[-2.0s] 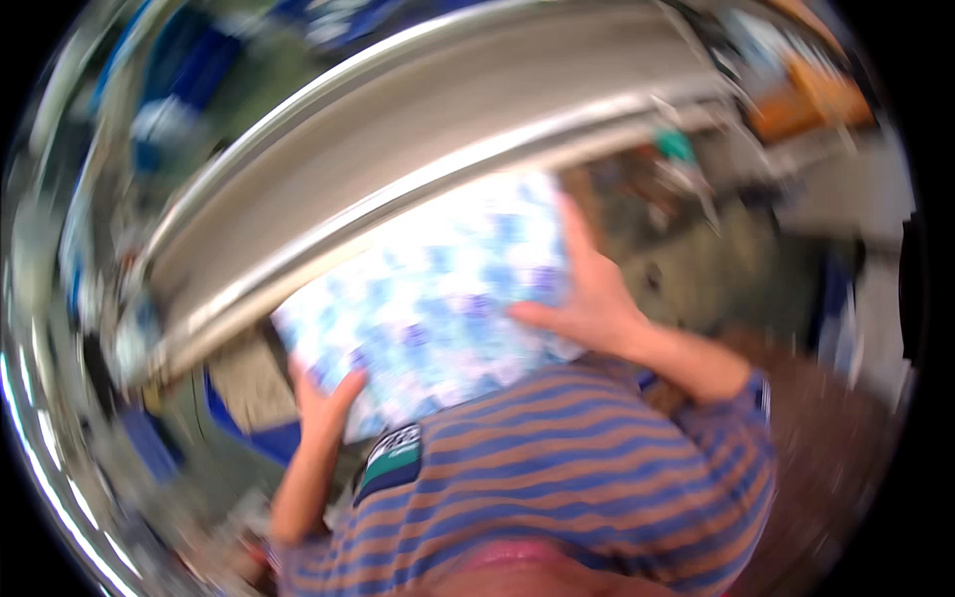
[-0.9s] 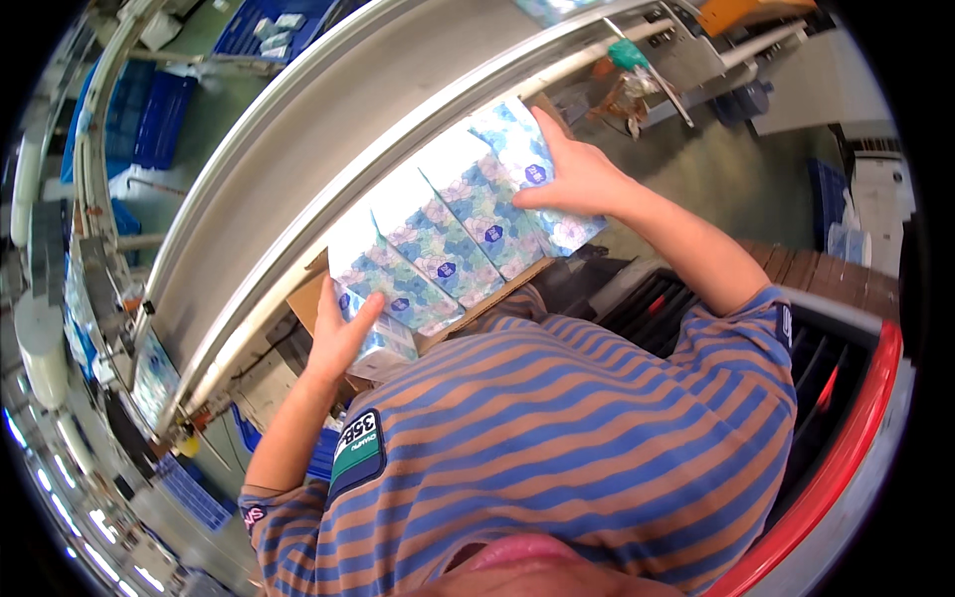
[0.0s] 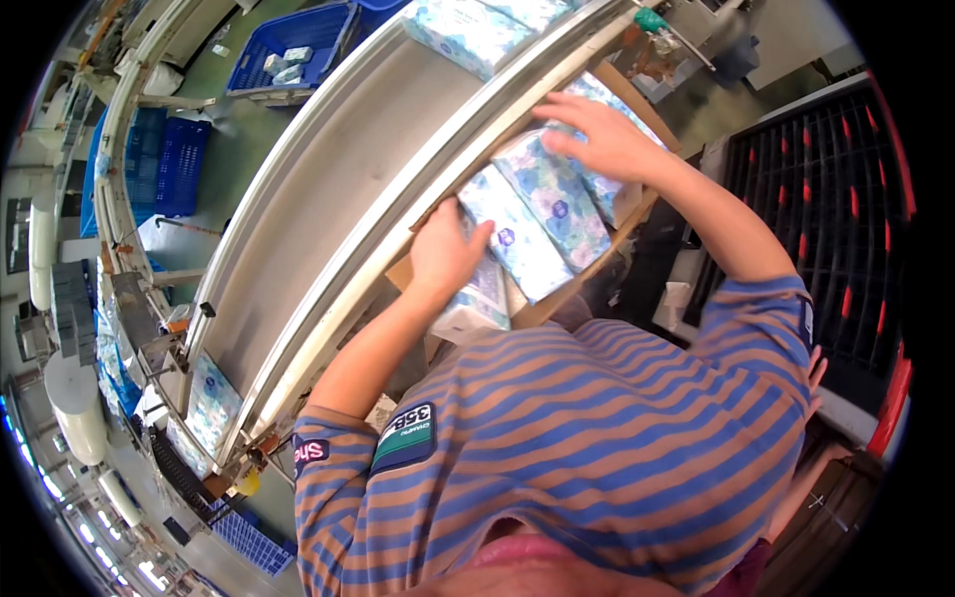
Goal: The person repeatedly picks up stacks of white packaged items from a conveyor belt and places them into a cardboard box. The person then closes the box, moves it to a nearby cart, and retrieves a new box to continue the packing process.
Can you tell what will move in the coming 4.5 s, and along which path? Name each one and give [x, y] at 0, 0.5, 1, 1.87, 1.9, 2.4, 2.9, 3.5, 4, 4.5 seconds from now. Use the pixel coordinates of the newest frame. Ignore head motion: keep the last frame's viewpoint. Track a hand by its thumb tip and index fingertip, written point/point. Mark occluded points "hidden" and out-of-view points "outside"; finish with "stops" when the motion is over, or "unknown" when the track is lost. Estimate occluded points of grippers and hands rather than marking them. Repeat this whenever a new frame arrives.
bunch of blue floral tissue packs: [537, 216] [554, 202] [539, 204] [535, 196] [540, 197] [546, 194] [540, 191] [538, 197] [536, 199] [555, 155]
blue floral tissue pack: [455, 36] [455, 36] [328, 157] [135, 15] outside hidden hidden hidden hidden hidden
left hand: [491, 220]/[458, 212] [501, 246]/[471, 214] [361, 154]/[287, 137] [150, 92]/[73, 129] [174, 103]/[103, 129] [247, 240]/[210, 234] [236, 271]/[211, 262] [269, 283]/[244, 270] [400, 244]/[376, 207] [513, 257]/[478, 212]
right hand: [547, 144]/[541, 112] [519, 234]/[504, 194] [547, 174]/[545, 130] [618, 150]/[589, 87] [618, 151]/[590, 90] [623, 142]/[599, 92] [625, 134]/[601, 92] [594, 123]/[587, 108] [558, 153]/[562, 126] outside

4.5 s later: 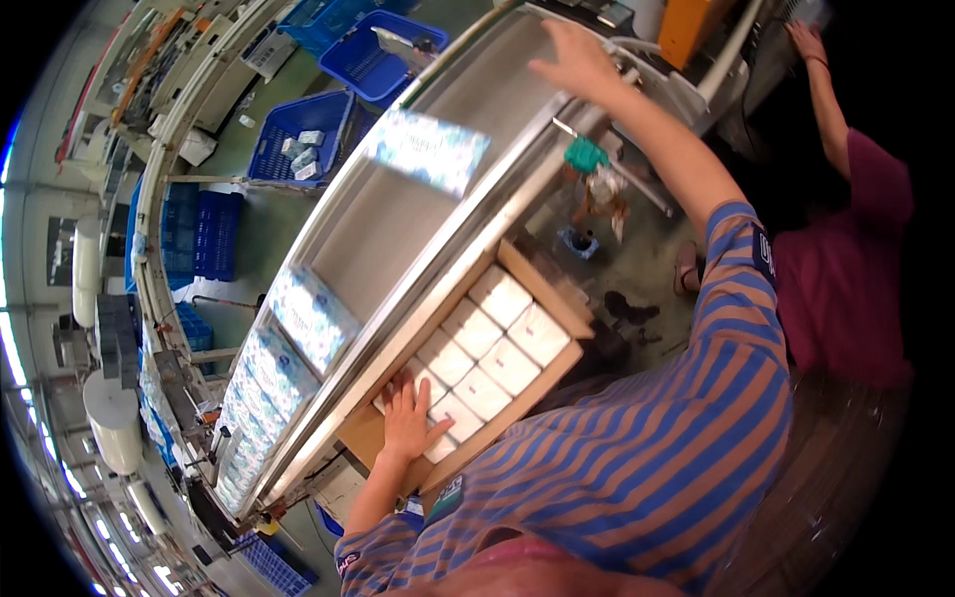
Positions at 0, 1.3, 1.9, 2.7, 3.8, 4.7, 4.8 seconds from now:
brown MANHUA cardboard box: [467, 370] [467, 370] [472, 372] [479, 351] [586, 249] [564, 573] outside
blue floral tissue pack: [428, 151] [290, 331] [285, 357] [257, 429] hidden hidden hidden
left hand: [452, 420]/[423, 379] [325, 319]/[281, 323] [310, 357]/[268, 351] [432, 378]/[372, 350] [485, 319]/[505, 317] [650, 562]/[632, 549] [645, 571]/[627, 563]
right hand: [525, 61]/[542, 23] [306, 200]/[292, 117] [510, 284]/[502, 245] [506, 310]/[512, 249] [633, 139]/[627, 138] [455, 595]/[440, 573] outside

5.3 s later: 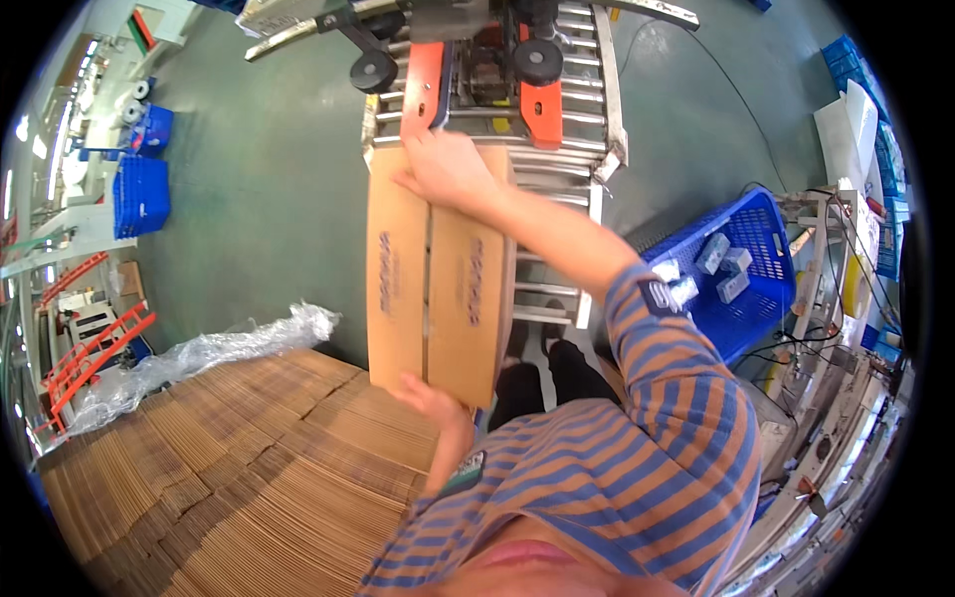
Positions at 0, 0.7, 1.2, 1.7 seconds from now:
brown MANHUA cardboard box: [437, 272] [458, 94] [685, 260] hidden
left hand: [400, 368]/[386, 363] [385, 101]/[352, 119] [664, 377]/[687, 358] [630, 399]/[647, 409]
right hand: [394, 170]/[415, 144] [603, 424]/[610, 429] [596, 472]/[592, 470] [550, 528]/[539, 526]

